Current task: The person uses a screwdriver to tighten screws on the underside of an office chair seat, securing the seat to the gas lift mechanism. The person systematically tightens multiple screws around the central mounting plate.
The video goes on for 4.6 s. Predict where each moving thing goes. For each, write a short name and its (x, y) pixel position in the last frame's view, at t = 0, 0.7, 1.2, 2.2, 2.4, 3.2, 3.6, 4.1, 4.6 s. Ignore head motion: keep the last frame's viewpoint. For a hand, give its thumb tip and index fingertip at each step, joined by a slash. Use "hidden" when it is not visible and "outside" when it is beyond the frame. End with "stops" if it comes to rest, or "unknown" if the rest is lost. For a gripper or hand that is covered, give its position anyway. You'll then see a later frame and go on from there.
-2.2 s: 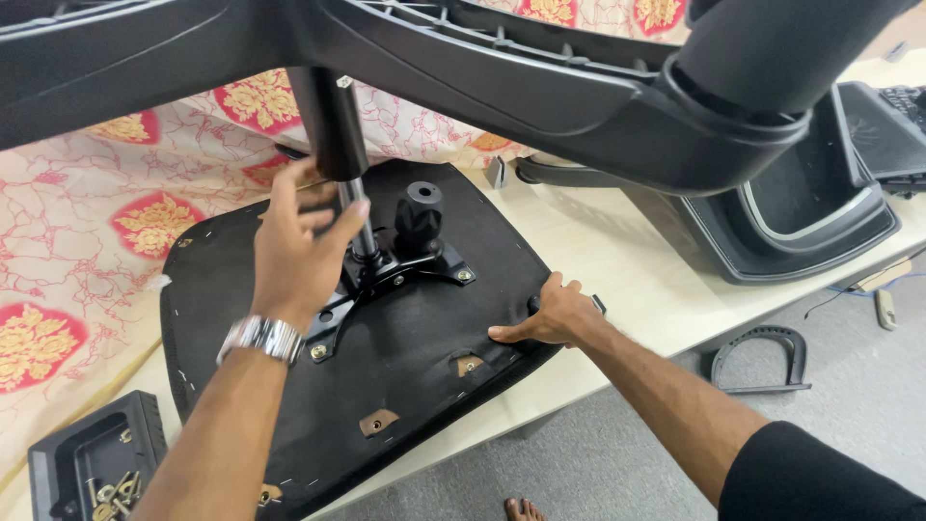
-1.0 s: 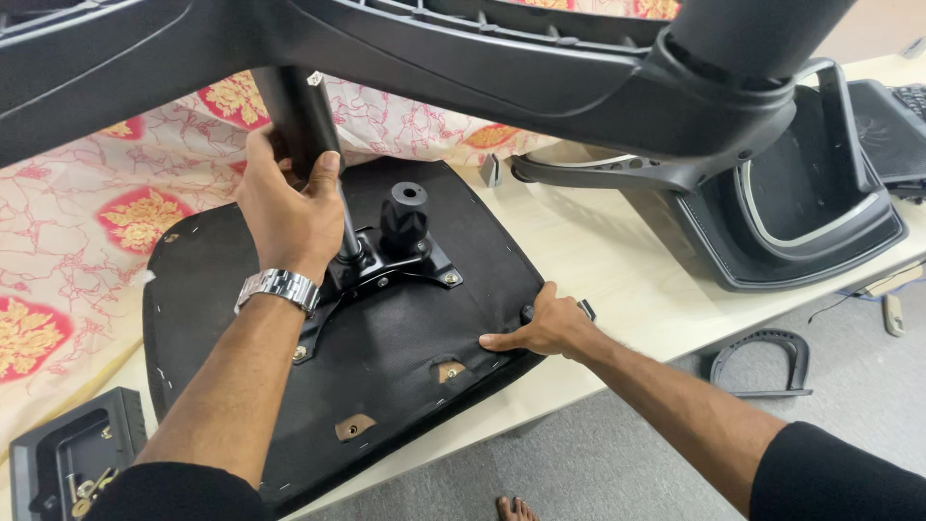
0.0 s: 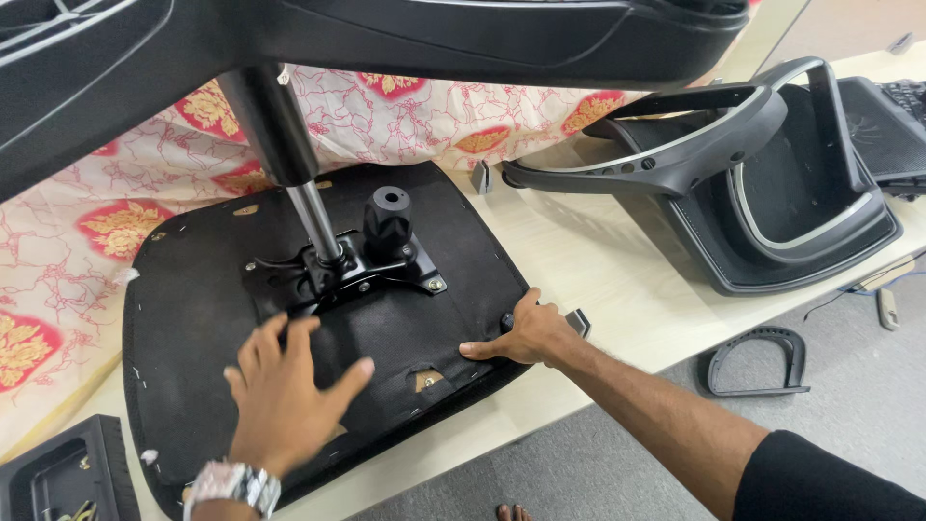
black-handled screwdriver: (508, 321) (508, 319) (458, 265) (462, 300) (455, 320) (443, 318) (421, 338) (446, 326) (413, 332)
left hand: (365, 368)/(313, 324) (366, 405)/(321, 355) (372, 405)/(326, 354) (377, 403)/(334, 352) stops
right hand: (466, 352)/(535, 300) (465, 349)/(532, 304) (420, 268)/(431, 267) (451, 295)/(458, 278) (448, 314)/(458, 297) (420, 298)/(472, 298) (415, 346)/(423, 332) (428, 321)/(477, 295) (409, 346)/(406, 311)

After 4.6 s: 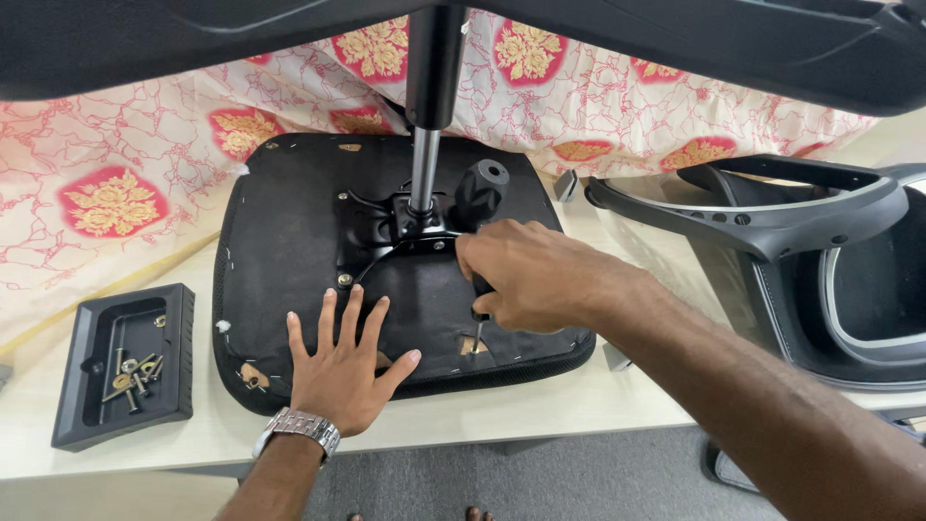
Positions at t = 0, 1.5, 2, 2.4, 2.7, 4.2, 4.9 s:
black-handled screwdriver: (482, 297) (484, 292) (497, 291) (492, 291) (496, 293) (476, 278) (490, 278)
right hand: (476, 308)/(480, 276) (502, 303)/(487, 305) (487, 289)/(499, 265) (480, 292)/(493, 275) (469, 235)/(474, 262) (475, 215)/(458, 224) (501, 202)/(474, 237)

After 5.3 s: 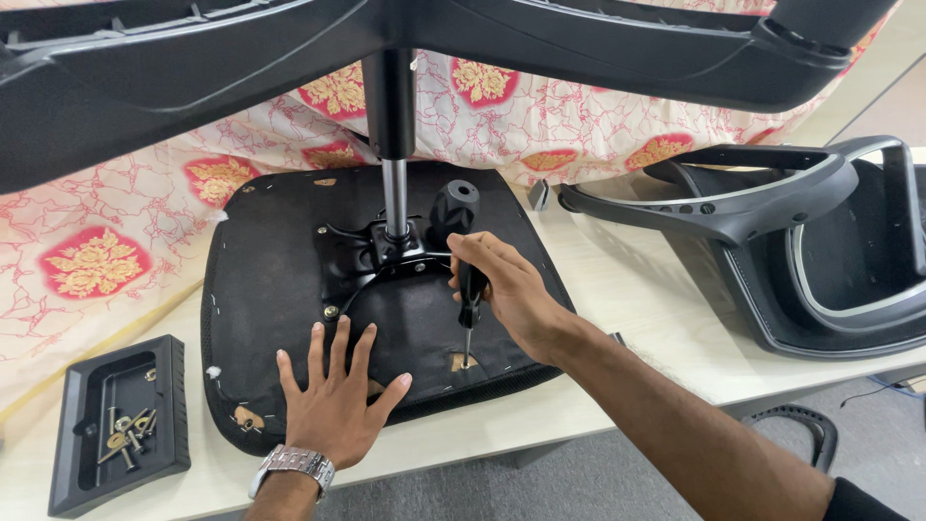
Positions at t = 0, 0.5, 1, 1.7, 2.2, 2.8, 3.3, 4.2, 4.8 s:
black-handled screwdriver: (470, 298) (478, 298) (470, 295) (460, 307) (472, 303) (464, 301) (473, 293) (490, 298) (505, 309)
left hand: (406, 380)/(370, 327) (405, 378)/(369, 326) (406, 379)/(370, 327) (405, 376)/(370, 321) (406, 377)/(370, 324) (405, 375)/(370, 321) (406, 375)/(370, 324) (409, 375)/(375, 324) (380, 382)/(353, 336)
right hand: (462, 238)/(458, 269) (486, 230)/(459, 262) (472, 229)/(452, 269) (435, 244)/(445, 292) (467, 248)/(472, 274) (462, 242)/(447, 283) (482, 215)/(462, 264) (506, 224)/(484, 249) (497, 230)/(512, 260)

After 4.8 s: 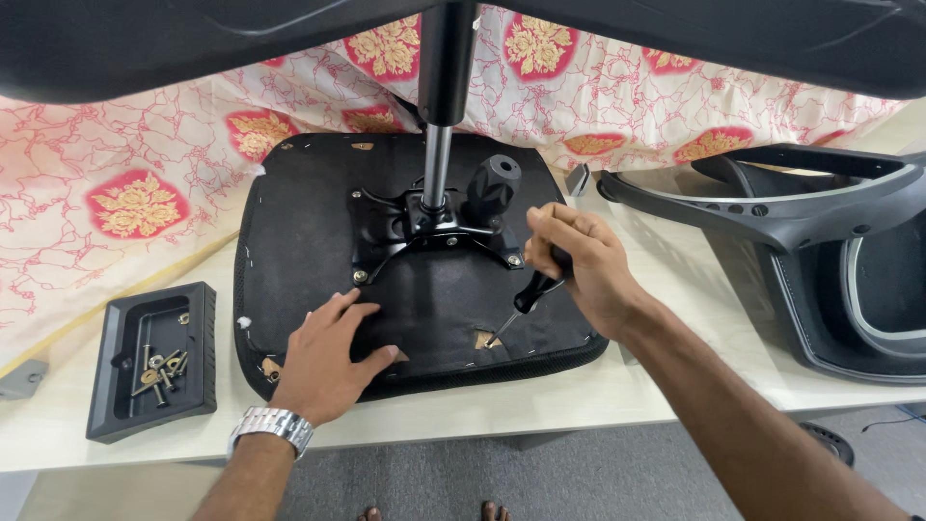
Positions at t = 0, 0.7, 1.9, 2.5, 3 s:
black-handled screwdriver: (532, 291) (515, 290) (514, 277) (506, 300) (504, 289)
left hand: (395, 354)/(372, 306) (383, 362)/(341, 303) (387, 379)/(344, 307) stops
right hand: (532, 209)/(544, 242) (516, 289)/(523, 257) (529, 235)/(520, 218) (515, 221)/(522, 247) (458, 283)/(495, 284)

